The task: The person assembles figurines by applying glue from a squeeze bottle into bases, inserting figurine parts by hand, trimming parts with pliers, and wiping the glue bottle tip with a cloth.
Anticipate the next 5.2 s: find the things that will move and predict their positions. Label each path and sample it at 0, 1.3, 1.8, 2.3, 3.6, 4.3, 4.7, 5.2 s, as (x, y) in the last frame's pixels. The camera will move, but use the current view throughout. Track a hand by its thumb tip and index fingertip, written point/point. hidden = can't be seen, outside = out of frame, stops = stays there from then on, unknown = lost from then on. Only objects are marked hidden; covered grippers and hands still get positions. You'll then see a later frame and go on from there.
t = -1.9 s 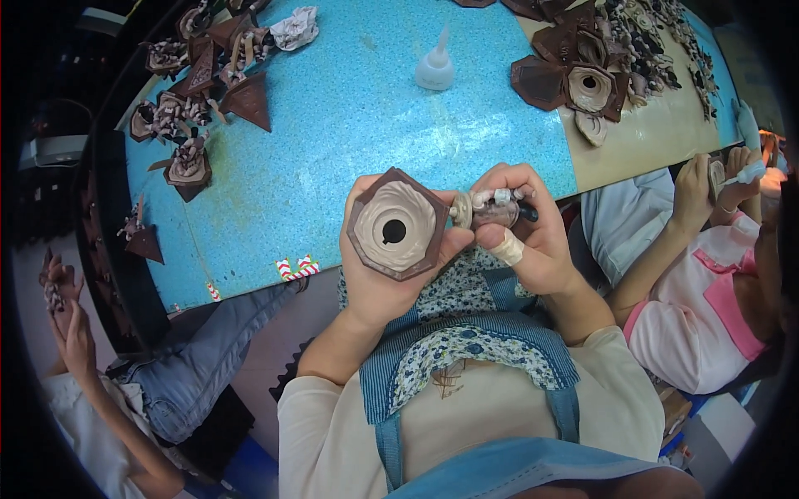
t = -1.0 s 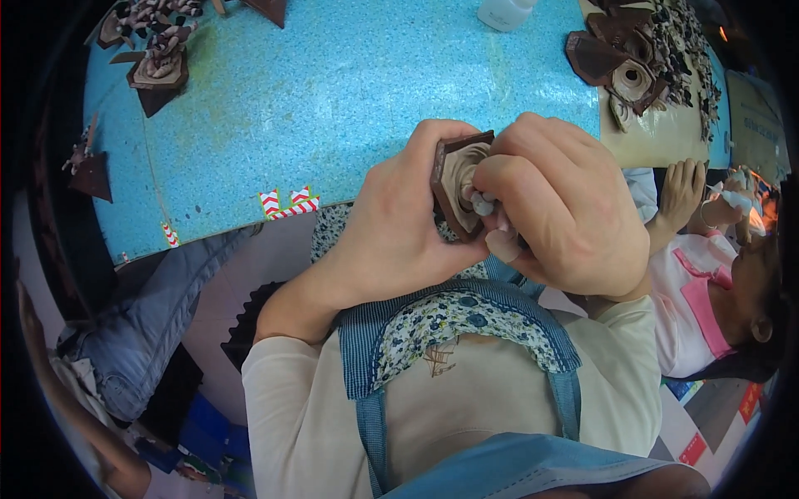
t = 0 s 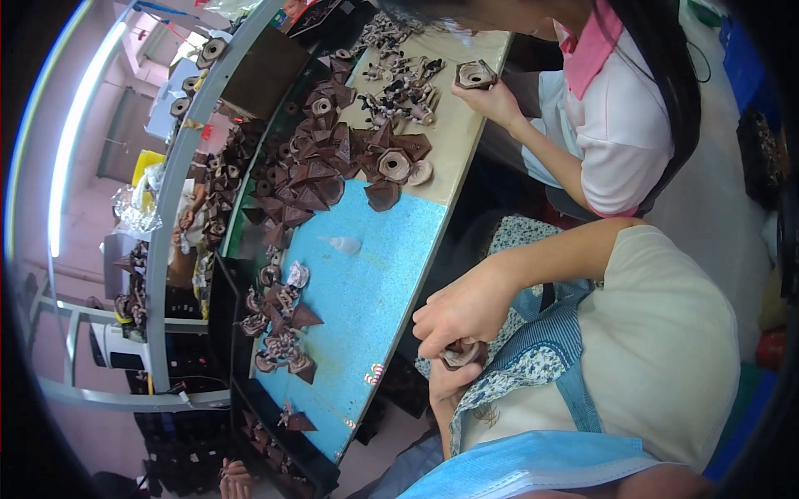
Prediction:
brown pyramid base: (463, 354) (468, 338) (432, 341) (396, 343) (273, 358) stops
small warrior figurine: hidden hidden hidden (414, 327) (290, 355) stops
brown pyramid base: hidden hidden hidden hidden (329, 243) (359, 315) (382, 316) (387, 320)
translucent glue squeeze bottle: (346, 246) (346, 246) (346, 246) (346, 246) (389, 241) (387, 242) (377, 276) (366, 298)
left hand: (470, 372)/(469, 329) (473, 351)/(470, 301) (492, 360)/(466, 331) (442, 361)/(413, 321) (330, 241)/(319, 234) (372, 315)/(351, 303) (403, 321)/(374, 302) (411, 324)/(377, 302)
right hand: (463, 344)/(447, 344) (453, 374)/(431, 360) (418, 386)/(411, 356) (367, 321)/(348, 297) (385, 251)/(379, 238) (388, 252)/(382, 236) (387, 288)/(374, 263) (378, 315)/(367, 287)

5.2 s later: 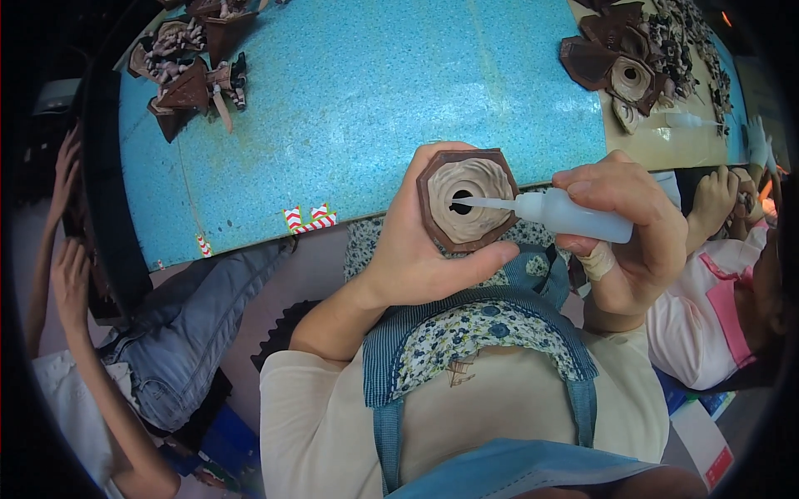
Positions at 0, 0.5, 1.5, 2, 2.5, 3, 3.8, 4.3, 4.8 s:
brown pyramid base: (467, 200) (467, 200) (474, 203) (449, 185) (403, 132) (465, 145) (414, 133) (461, 177) (444, 198)
small warrior figurine: hidden hidden hidden hidden hidden hidden hidden (646, 122) (532, 178)
translucent glue squeeze bottle: (573, 215) (576, 213) (580, 222) (612, 142) (533, 2) (524, 11) stops
left hand: (509, 260)/(476, 153) (509, 261)/(475, 151) (516, 262)/(484, 159) (494, 230)/(452, 141) (431, 170)/(379, 81) (497, 153)/(450, 120) (476, 167)/(363, 96) (522, 217)/(466, 125) (510, 219)/(469, 151)
right hand: (551, 256)/(583, 193) (550, 251)/(583, 195) (557, 263)/(590, 200) (619, 164)/(610, 116) (528, 18)/outside (661, 97)/(670, 68) (661, 94)/(673, 54) (676, 125)/(660, 96) (566, 169)/(526, 158)

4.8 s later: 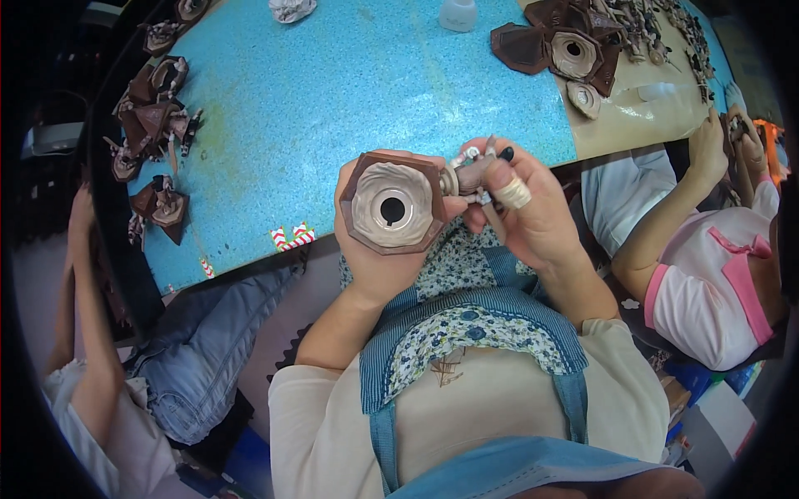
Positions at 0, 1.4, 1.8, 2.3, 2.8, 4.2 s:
brown pyramid base: (392, 203) (422, 211) (440, 222) (446, 253) (446, 247) (318, 27)
small warrior figurine: (476, 173) (508, 192) (448, 238) (450, 275) (445, 224) (291, 0)
brown pyramid base: (519, 47) (519, 47) (519, 47) (519, 47) (519, 47) (413, 118)
translucent glue squeeze bottle: (458, 14) (458, 14) (458, 14) (458, 14) hidden (572, 118)
left hand: (463, 216)/(407, 158) (460, 254)/(418, 170) (465, 263)/(438, 182) (474, 296)/(460, 210) (453, 298)/(476, 202) (412, 118)/(384, 100)
right hand: (504, 158)/(473, 156) (487, 223)/(494, 169) (455, 243)/(448, 218) (459, 277)/(453, 257) (460, 251)/(421, 206) (577, 116)/(561, 89)

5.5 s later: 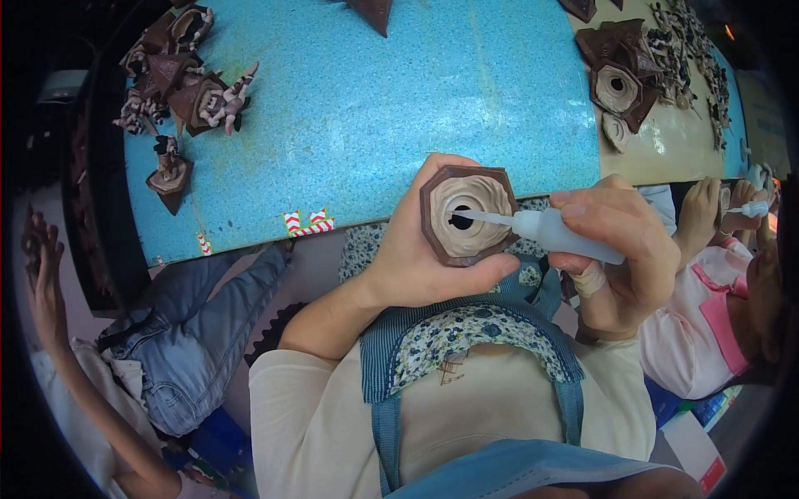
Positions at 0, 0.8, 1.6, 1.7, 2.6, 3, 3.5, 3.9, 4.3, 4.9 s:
brown pyramid base: (467, 216) (468, 218) (405, 157) (391, 156) (422, 164) (398, 134) (400, 147) (390, 167) (431, 184) (476, 210)
small warrior figurine: hidden hidden hidden hidden (653, 91) (549, 71) (490, 108) (486, 155) (545, 159) (507, 230)
translucent glue squeeze bottle: (568, 233) (566, 232) (496, 15) (488, 15) stops
left hand: (511, 275)/(486, 178) (512, 277)/(485, 187) (438, 190)/(365, 103) (426, 188)/(345, 111) (471, 159)/(380, 115) (469, 131)/(346, 111) (471, 182)/(376, 92) (463, 179)/(402, 129) (477, 238)/(431, 142) (510, 249)/(486, 169)
right hand: (542, 280)/(573, 213) (551, 251)/(570, 209) (503, 36)/(504, 2) (525, 36)/outside (655, 114)/(668, 82) (586, 93)/(567, 58) (517, 122)/(484, 74) (480, 186)/(494, 123) (524, 191)/(530, 132) (504, 225)/(512, 200)

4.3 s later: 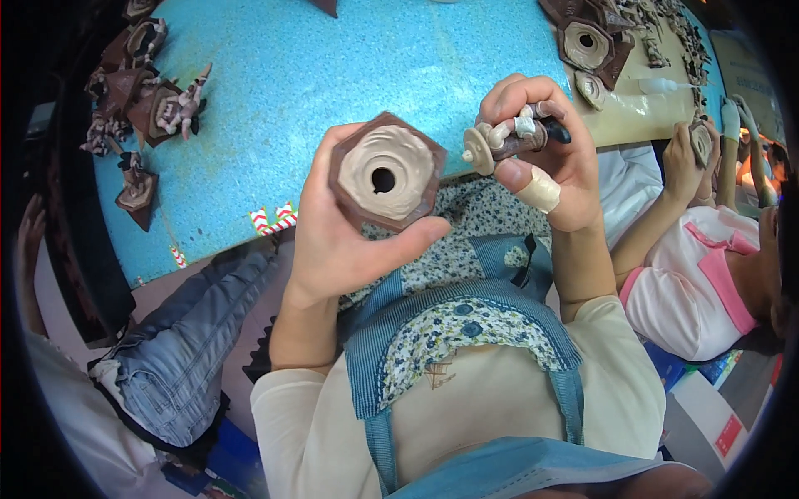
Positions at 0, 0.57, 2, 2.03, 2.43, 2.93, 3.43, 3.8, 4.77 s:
brown pyramid base: (386, 173) (438, 199) (418, 203) (419, 203) (407, 221) (416, 283) (356, 135) (359, 145) (362, 148)
small warrior figurine: (512, 137) (471, 220) (430, 199) (431, 199) (410, 211) (411, 275) (334, 96) (354, 104) (356, 104)
left hand: (439, 230)/(383, 128) (480, 239)/(446, 152) (462, 238)/(426, 161) (461, 232)/(421, 159) (460, 251)/(430, 165) (390, 323)/(452, 256) (367, 204)/(375, 71) (412, 194)/(384, 96) (414, 201)/(389, 97)
right hand: (490, 175)/(493, 108) (469, 214)/(473, 187) (454, 188)/(403, 145) (446, 178)/(398, 136) (416, 192)/(368, 158) (417, 281)/(356, 277) (650, 4)/outside unknown

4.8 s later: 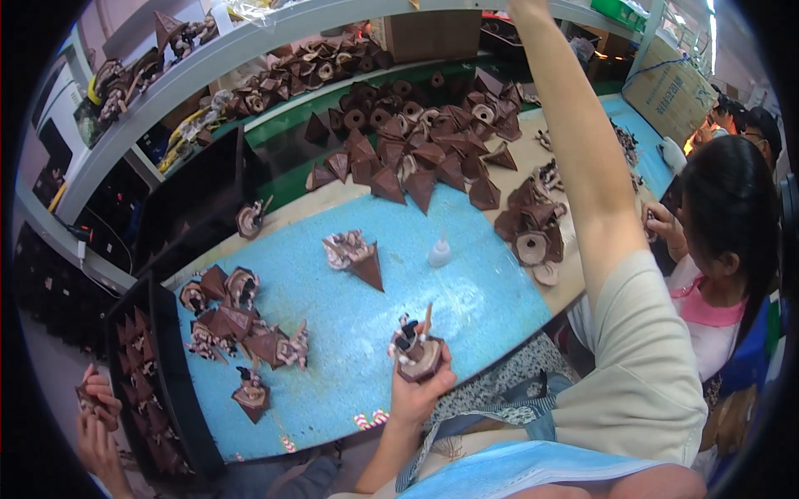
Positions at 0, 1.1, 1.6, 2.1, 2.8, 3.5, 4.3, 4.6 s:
brown pyramid base: (419, 358) (439, 370) (438, 376) (438, 370) (439, 372) (443, 372) (435, 373) (434, 377)
small warrior figurine: (409, 336) (446, 351) (448, 361) (450, 356) (448, 349) (455, 357) (444, 351) (448, 359)
yellow-handled cutting tool: hidden (491, 337) (484, 343) (484, 350) (485, 355) (482, 362) (483, 353) (477, 347)
left hand: (456, 376)/(425, 327) (476, 379)/(450, 333) (472, 395)/(455, 344) (473, 386)/(455, 340) (446, 351)/(456, 341) (476, 392)/(460, 340) (463, 386)/(447, 338) (469, 393)/(450, 343)
right hand: outside (557, 294)/(525, 330) (543, 306)/(508, 347) (547, 334)/(510, 366) (558, 327)/(520, 357) (546, 349)/(511, 377) (554, 321)/(521, 353) (543, 316)/(512, 353)

